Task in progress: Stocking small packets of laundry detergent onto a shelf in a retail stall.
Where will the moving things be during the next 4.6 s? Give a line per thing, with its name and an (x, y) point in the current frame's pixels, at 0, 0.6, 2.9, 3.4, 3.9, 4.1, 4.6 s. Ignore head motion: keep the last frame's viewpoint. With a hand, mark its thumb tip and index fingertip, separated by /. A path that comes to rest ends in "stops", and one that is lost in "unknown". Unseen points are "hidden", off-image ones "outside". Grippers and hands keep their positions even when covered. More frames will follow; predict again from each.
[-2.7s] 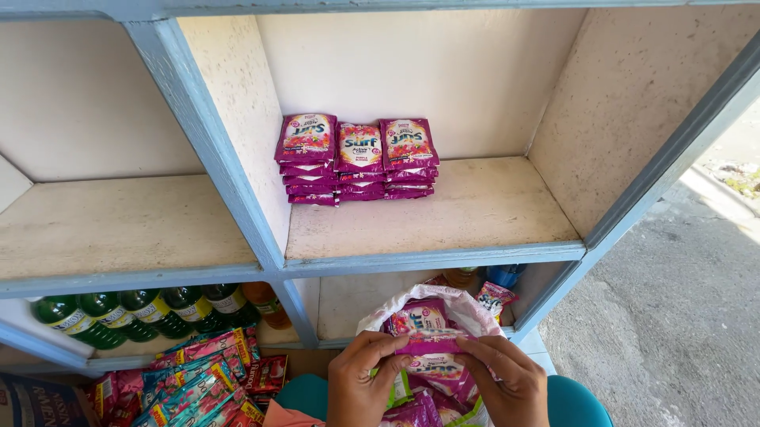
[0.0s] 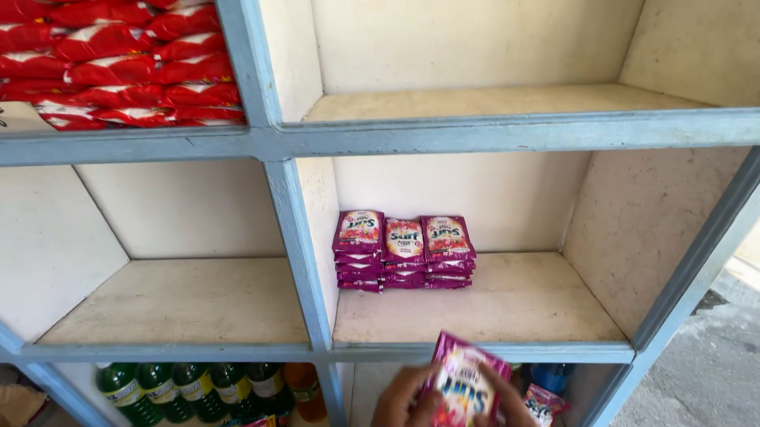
purple Surf detergent sachet strip: (463, 385) (405, 226) (433, 232) stops
purple Surf detergent sachet strip: hidden hidden hidden hidden (488, 418) (485, 406) (484, 390)
left hand: (436, 390)/(435, 366) (402, 319)/(392, 308) unknown

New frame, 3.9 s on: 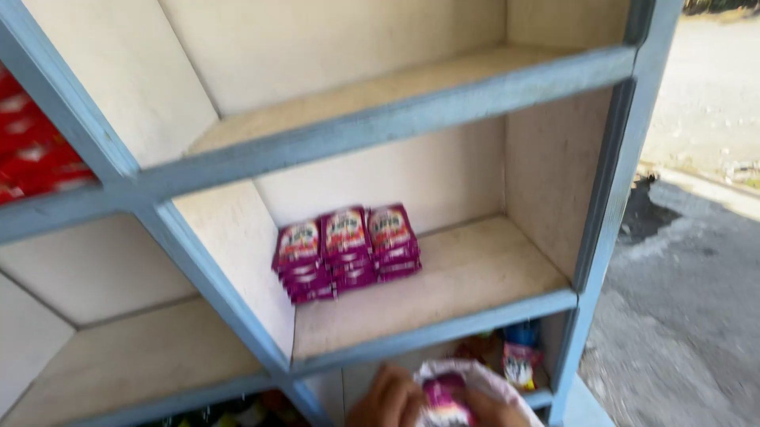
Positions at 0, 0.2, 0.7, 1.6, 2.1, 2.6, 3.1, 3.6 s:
purple Surf detergent sachet strip: (445, 403) (427, 399) (435, 378) (421, 414) (433, 424) (430, 420) (423, 419) (436, 399)
right hand: outside/(451, 393) (439, 412)/(440, 390) (458, 394)/(450, 385) (440, 389)/(439, 378) (444, 391)/(443, 376) (440, 394)/(437, 370) (442, 387)/(441, 385) outside

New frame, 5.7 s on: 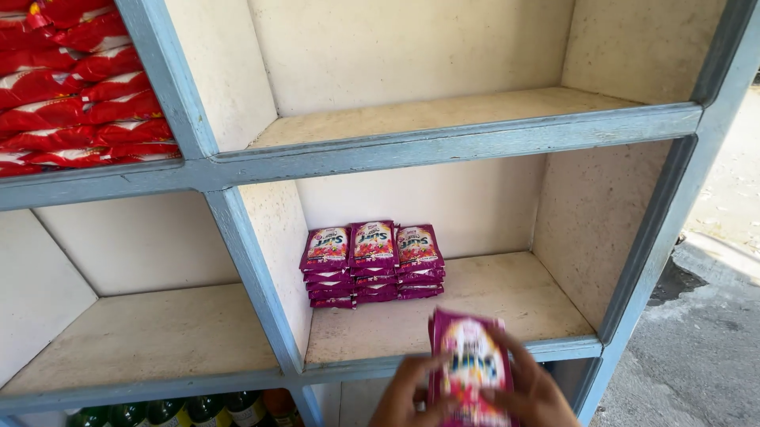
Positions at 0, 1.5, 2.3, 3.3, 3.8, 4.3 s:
purple Surf detergent sachet strip: (470, 368) (406, 232) (414, 242) stops
right hand: (485, 384)/(490, 336) (434, 238)/(426, 243) (500, 310)/(470, 299) outside outside outside

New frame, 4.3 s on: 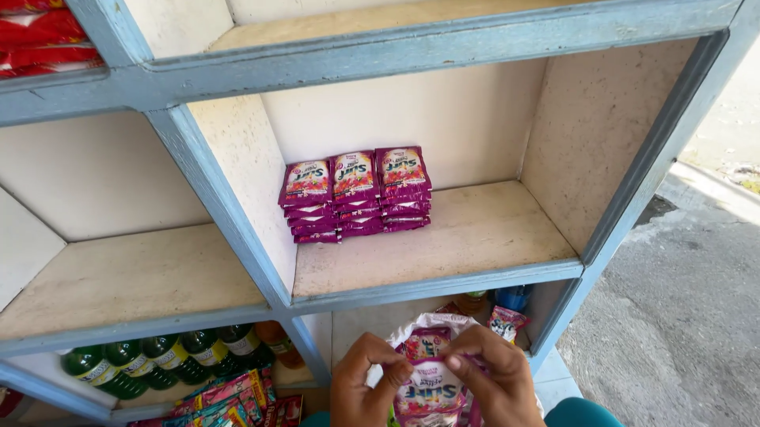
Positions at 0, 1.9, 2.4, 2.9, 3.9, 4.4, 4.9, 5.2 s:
purple Surf detergent sachet strip: (427, 388) (441, 401) (419, 357) (396, 312) (301, 157) (298, 161) (297, 159) (309, 167)
left hand: (414, 370)/(398, 364) (429, 420)/(426, 355) unknown

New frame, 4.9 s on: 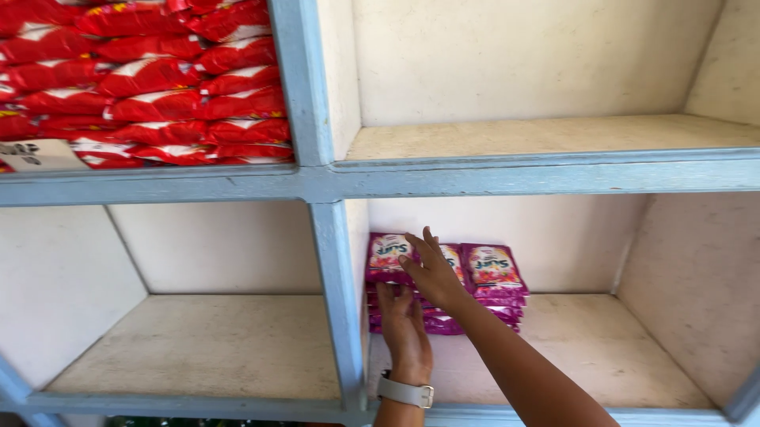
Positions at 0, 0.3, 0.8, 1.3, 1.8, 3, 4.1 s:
left hand: (407, 291)/(382, 282) (402, 324)/(375, 307) outside outside outside outside outside
right hand: (402, 261)/(409, 237) (520, 367)/(500, 332) outside outside outside outside outside

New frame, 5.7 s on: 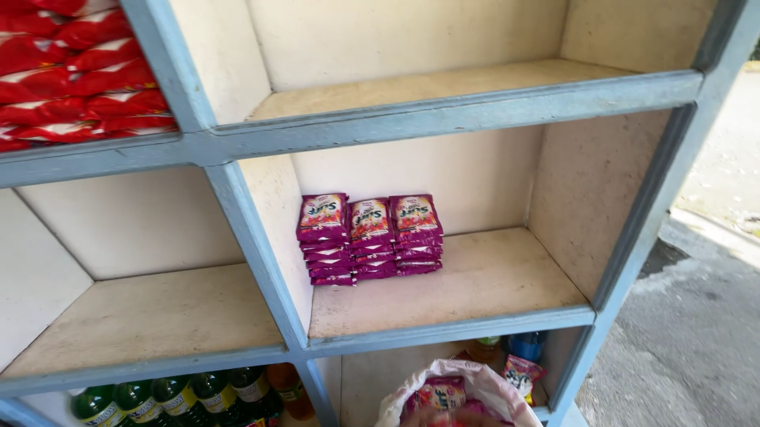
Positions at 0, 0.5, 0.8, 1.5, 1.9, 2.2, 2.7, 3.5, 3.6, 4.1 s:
purple Surf detergent sachet strip: hidden (378, 206) (362, 211) (358, 211) (362, 214) stops
purple Surf detergent sachet strip: hidden hidden hidden hidden hidden hidden hidden outside outside (458, 415)
left hand: outside/(428, 400) (353, 226)/(342, 211) (360, 237)/(331, 228) (365, 241)/(348, 228) (367, 241)/(351, 229) (371, 246)/(353, 235) (483, 396)/(490, 390) outside/(471, 426) outside/(476, 426) outside
right hand: outside/(457, 391) (383, 209)/(379, 184) (365, 209)/(362, 190) (342, 210)/(346, 196) (345, 211)/(349, 198) (387, 226)/(382, 207) outside/(501, 423) outside outside outside/(473, 380)

